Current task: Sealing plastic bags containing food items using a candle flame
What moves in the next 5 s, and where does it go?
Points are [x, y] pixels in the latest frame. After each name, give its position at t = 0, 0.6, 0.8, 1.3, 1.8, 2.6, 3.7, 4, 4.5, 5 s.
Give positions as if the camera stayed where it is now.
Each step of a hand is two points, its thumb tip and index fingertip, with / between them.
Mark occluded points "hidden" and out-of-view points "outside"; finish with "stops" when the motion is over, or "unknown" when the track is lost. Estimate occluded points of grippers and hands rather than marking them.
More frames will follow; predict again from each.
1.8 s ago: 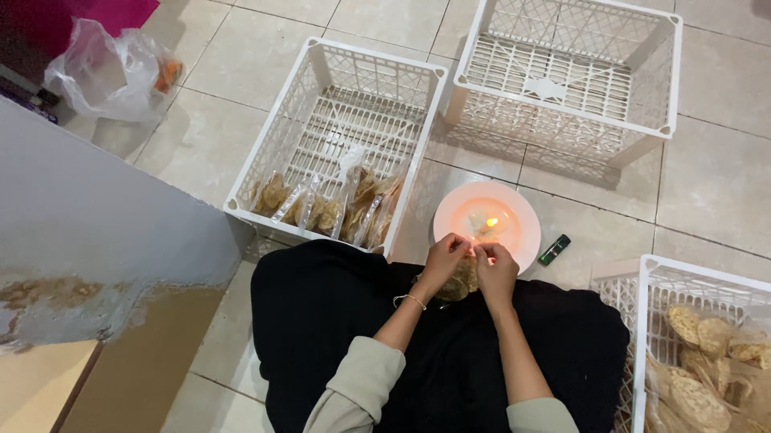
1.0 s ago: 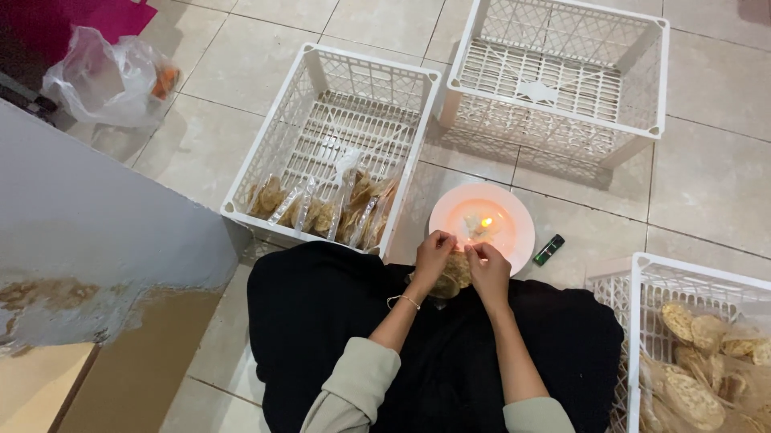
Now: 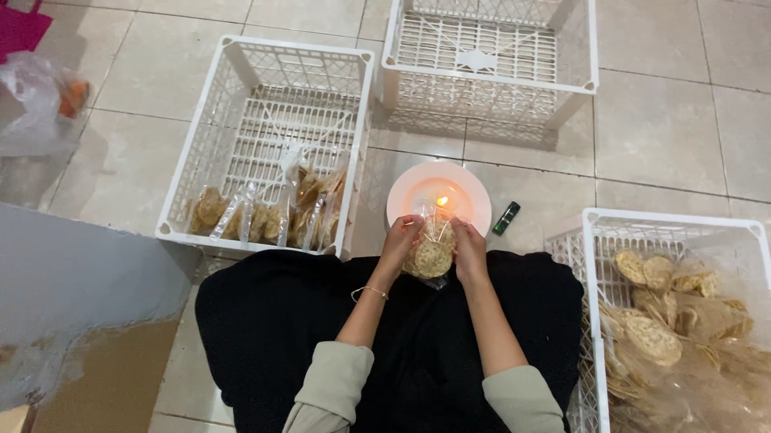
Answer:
clear plastic bag of round crackers: [432, 249] [442, 248] [442, 248] [444, 250] [443, 249] [444, 248] [447, 245] [448, 247] stops
left hand: [423, 218]/[418, 217] [448, 238]/[430, 224] [447, 239]/[430, 225] [449, 240]/[433, 226] [449, 241]/[429, 221] [450, 242]/[430, 213] [453, 238]/[435, 212] [454, 239]/[436, 213] stops
right hand: [451, 216]/[450, 219] [465, 217]/[460, 221] [464, 217]/[464, 220] [467, 223]/[475, 224] [457, 225]/[478, 219] [457, 226]/[479, 217] [460, 225]/[481, 216] stops

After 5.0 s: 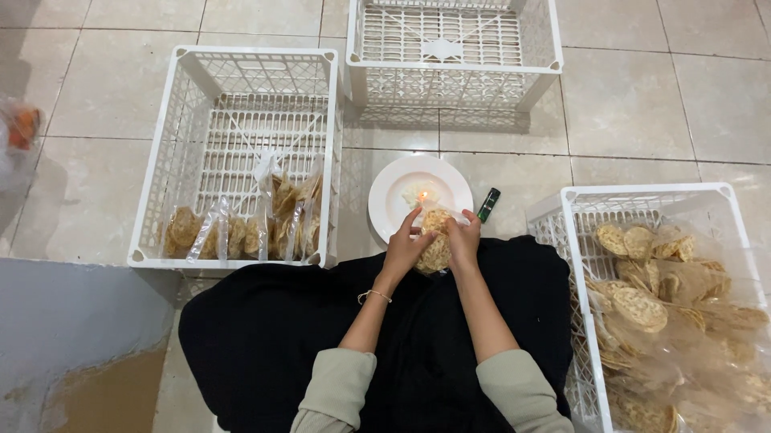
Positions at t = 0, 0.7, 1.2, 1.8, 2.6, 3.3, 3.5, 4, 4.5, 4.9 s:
clear plastic bag of round crackers: [434, 242] [436, 243] [437, 244] [432, 251] [429, 254] [429, 257] stops
left hand: [437, 231]/[419, 207] [441, 235]/[424, 209] [445, 238]/[429, 212] [436, 253]/[430, 224] [434, 253]/[429, 223] [434, 257]/[431, 226] [434, 258]/[431, 227] stops
right hand: [443, 220]/[462, 209] [450, 220]/[467, 211] [452, 222]/[470, 214] [446, 219]/[448, 213] [443, 215]/[450, 210] [440, 219]/[456, 201] [440, 218]/[447, 217] [439, 218]/[451, 208] [439, 216]/[453, 200] [446, 220]/[459, 196]

